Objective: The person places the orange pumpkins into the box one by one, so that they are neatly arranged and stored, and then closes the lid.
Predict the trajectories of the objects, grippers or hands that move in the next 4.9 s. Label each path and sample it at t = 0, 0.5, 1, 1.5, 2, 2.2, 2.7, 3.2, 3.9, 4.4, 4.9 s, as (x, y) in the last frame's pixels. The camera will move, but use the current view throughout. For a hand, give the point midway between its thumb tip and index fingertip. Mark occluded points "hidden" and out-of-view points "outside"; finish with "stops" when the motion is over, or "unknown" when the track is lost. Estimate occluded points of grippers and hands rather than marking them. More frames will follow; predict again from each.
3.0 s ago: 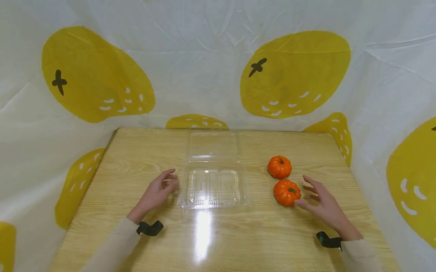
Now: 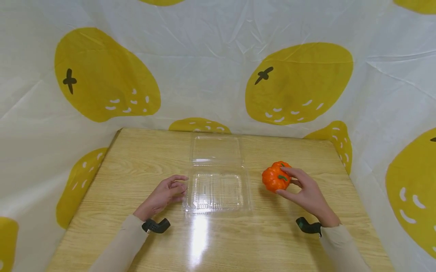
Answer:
small orange pumpkin: (275, 179) (260, 175) (243, 176) (230, 179) (222, 180) (220, 180) (216, 182) (214, 183) (212, 181) stops
right hand: (283, 182) (268, 178) (250, 179) (236, 181) (228, 182) (225, 182) (221, 184) (218, 185) (216, 182) (225, 179) (238, 174)

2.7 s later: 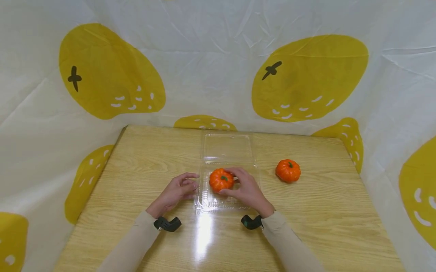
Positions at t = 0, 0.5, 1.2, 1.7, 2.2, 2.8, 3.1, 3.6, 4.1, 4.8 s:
right hand: (226, 183) (223, 183) (221, 181) (231, 178) (244, 173) (252, 170) (256, 170) (264, 168) (278, 164) (291, 163)

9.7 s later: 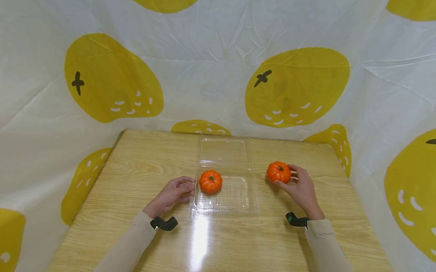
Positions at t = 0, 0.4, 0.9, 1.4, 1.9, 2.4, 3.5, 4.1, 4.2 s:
small orange pumpkin: (279, 173) (276, 171) (271, 170) (267, 170) (262, 169) (255, 171) (241, 177) (236, 180) (235, 179)
right hand: (287, 174) (284, 173) (280, 172) (275, 172) (269, 172) (262, 174) (247, 180) (242, 182) (242, 182)

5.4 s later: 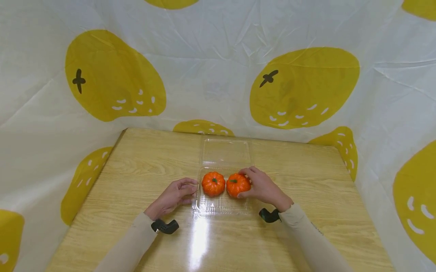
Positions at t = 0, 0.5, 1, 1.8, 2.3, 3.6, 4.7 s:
right hand: (242, 187) (243, 186) (247, 184) (257, 170) (268, 162) (264, 160) (258, 157)

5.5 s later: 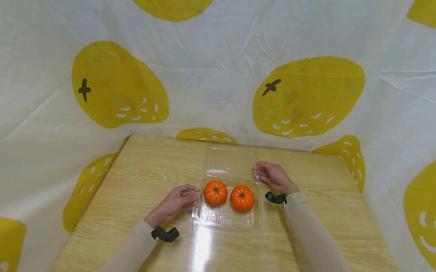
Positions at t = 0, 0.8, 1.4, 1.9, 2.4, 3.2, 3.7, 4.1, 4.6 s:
clear plastic box with hinged lid: (229, 188) (229, 185) (230, 181) (232, 180) (232, 181) (233, 185) (232, 189) (233, 192) (233, 197)
right hand: (263, 164) (263, 161) (266, 159) (267, 158) (270, 152) (274, 151) (275, 158) (275, 166) (270, 177)

